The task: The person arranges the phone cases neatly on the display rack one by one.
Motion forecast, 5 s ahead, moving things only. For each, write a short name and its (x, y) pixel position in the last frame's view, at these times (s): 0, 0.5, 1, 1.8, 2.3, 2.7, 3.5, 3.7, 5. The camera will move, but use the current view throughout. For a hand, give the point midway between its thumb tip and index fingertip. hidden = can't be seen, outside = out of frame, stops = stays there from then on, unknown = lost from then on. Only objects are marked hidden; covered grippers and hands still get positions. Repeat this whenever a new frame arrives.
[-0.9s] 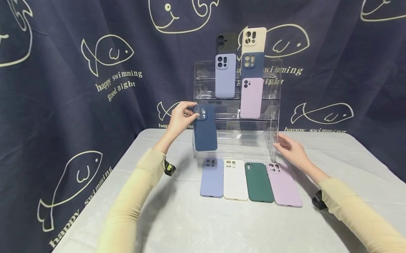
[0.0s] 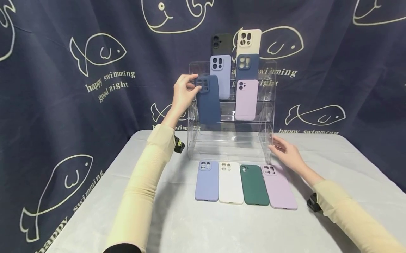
navy blue phone case: (208, 100) (212, 90) (217, 95) (220, 98) stops
left hand: (203, 80) (207, 73) (213, 79) (214, 85) (212, 90) (209, 101) (207, 131) (206, 136) (207, 159)

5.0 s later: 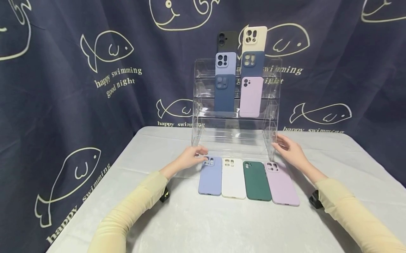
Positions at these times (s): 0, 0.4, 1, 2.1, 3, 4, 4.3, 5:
light blue phone case: (211, 176) (211, 176) (210, 180) (209, 182) (210, 171) (222, 136) (229, 123) (242, 109)
left hand: (211, 156) (211, 158) (212, 162) (209, 166) (210, 152) (218, 117) (225, 106) (240, 93)

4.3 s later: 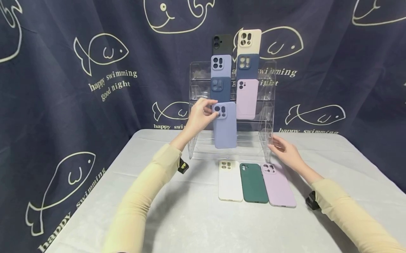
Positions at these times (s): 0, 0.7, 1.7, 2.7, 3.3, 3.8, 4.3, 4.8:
light blue phone case: (225, 125) (238, 111) (247, 119) stops
left hand: (221, 108) (236, 96) (243, 104) (234, 123) (234, 140) (230, 150) (231, 159) (229, 166)

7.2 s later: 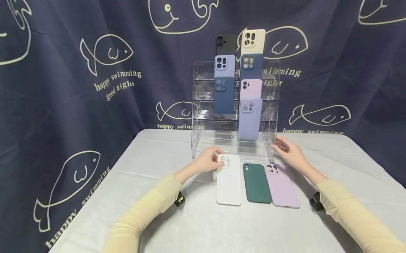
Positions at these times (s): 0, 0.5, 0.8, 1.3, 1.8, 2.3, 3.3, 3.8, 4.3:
white phone case: (228, 179) (224, 168) (222, 163) (217, 149) (218, 134) (221, 117) stops
left hand: (227, 160) (224, 149) (222, 144) (215, 132) (214, 117) (217, 100) (221, 102) (214, 109) (201, 118)

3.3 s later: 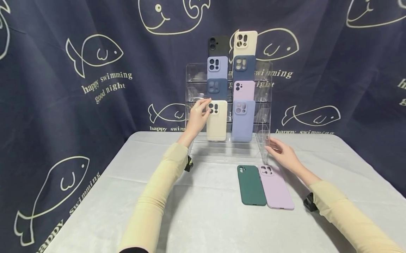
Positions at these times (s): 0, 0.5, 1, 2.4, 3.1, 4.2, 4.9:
lilac phone case: (277, 187) (277, 187) (277, 187) (277, 188) (279, 183) (269, 152) (247, 141)
left hand: (214, 104) (207, 111) (194, 120) (191, 141) stops
right hand: (272, 143) (271, 143) (272, 144) (279, 174) (284, 163) (282, 131) (260, 122)

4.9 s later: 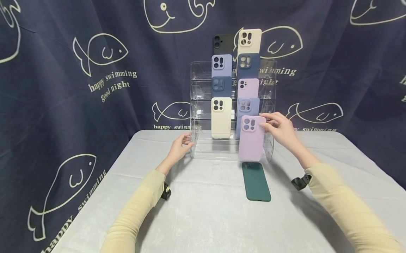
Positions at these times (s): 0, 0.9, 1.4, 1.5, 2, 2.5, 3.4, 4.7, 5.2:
lilac phone case: (252, 138) (227, 133) (222, 137) stops
dark green phone case: (256, 181) (256, 181) (256, 181) (256, 181) (256, 181) (256, 181) (257, 183) (256, 173) (258, 143)
right hand: (265, 120) (239, 117) (234, 120) (235, 120) (241, 131) (252, 150) (259, 169) (265, 151) (272, 125)

